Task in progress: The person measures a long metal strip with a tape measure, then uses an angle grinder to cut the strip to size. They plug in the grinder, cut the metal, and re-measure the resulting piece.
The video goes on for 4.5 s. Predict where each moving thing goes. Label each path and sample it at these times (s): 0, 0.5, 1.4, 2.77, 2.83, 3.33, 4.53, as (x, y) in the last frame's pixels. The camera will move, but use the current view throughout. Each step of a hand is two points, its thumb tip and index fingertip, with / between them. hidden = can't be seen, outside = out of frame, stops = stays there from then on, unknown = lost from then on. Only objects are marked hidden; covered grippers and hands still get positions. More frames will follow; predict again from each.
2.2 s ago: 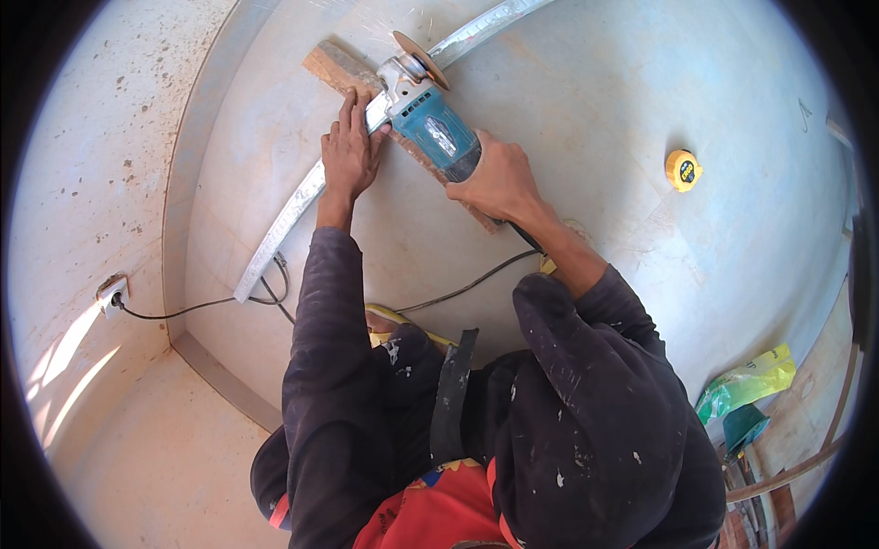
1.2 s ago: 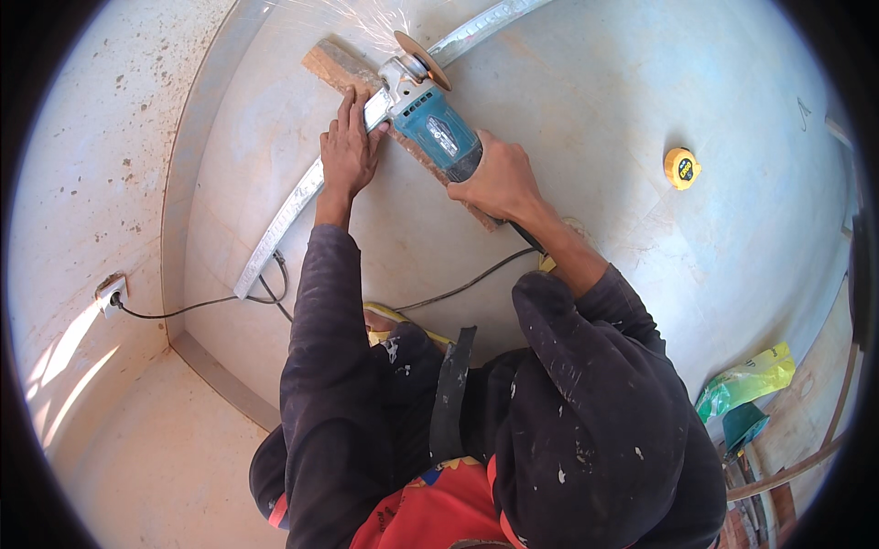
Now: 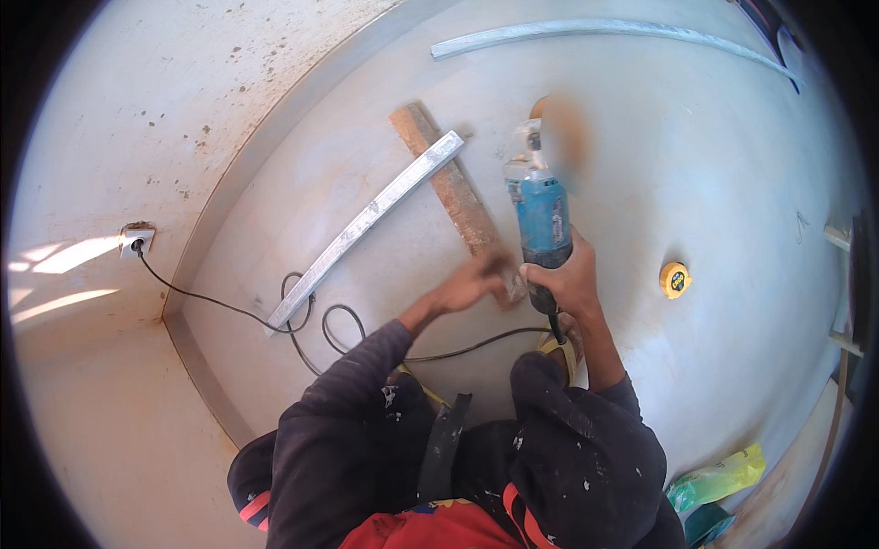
teal angle grinder: (541, 203) (565, 173) (583, 189) (260, 276) (243, 294) (248, 411) (263, 404)
left hand: (502, 280)/(506, 247) (569, 271)/(557, 228) (558, 253)/(530, 210) (292, 356)/(258, 317) (280, 367)/(247, 334) (286, 420)/(277, 426) (313, 379)/(309, 383)
right hand: (529, 266)/(541, 235) (565, 230)/(550, 199) (621, 213)/(584, 185) (478, 285)/(467, 267) (484, 280)/(474, 263) (509, 277)/(502, 261) (509, 303)/(516, 287)

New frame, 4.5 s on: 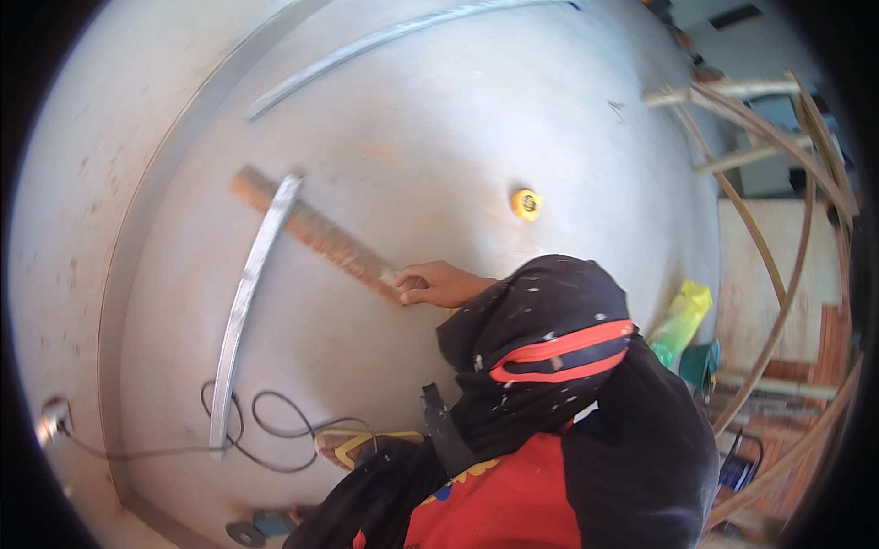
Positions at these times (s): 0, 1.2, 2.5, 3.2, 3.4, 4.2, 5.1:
short silver metal strip: (243, 299) (243, 299) (243, 299) (243, 299) (243, 299) (260, 265) (275, 237)
yellow tape measure: (526, 205) (365, 286) (235, 411) (228, 407) (232, 404) (230, 427) (228, 411)
left hand: (277, 482)/(276, 488) (336, 339)/(324, 303) (233, 397)/(236, 398) (229, 394)/(231, 393) (230, 389)/(231, 388) (225, 422)/(223, 420) (218, 414)/(221, 409)
right hand: (405, 297)/(403, 283) (327, 333)/(308, 313) (277, 279)/(277, 280) (263, 272)/(262, 263) (264, 265)/(264, 256) (290, 211)/(289, 204) (344, 145)/(338, 146)

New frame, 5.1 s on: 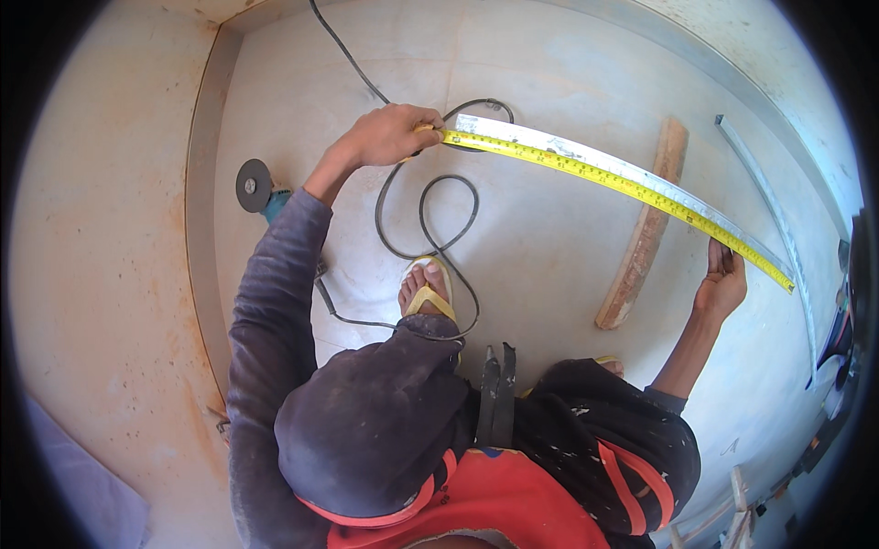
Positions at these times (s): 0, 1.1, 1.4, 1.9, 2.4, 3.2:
short silver metal strip: (639, 176) (642, 191) (643, 193) (642, 191) (639, 205) (696, 287)
yellow tape measure: (418, 139) (421, 149) (423, 149) (418, 151) (444, 158) (364, 175)
left hand: (438, 138)/(435, 137) (446, 143)/(442, 150) (447, 142)/(444, 148) (440, 147)/(437, 150) (475, 154)/(467, 159) (369, 170)/(362, 158)
right hand: (737, 250)/(730, 237) (747, 261)/(739, 246) (748, 262)/(740, 246) (747, 261)/(739, 245) (708, 243)/(703, 231) (730, 390)/(730, 378)

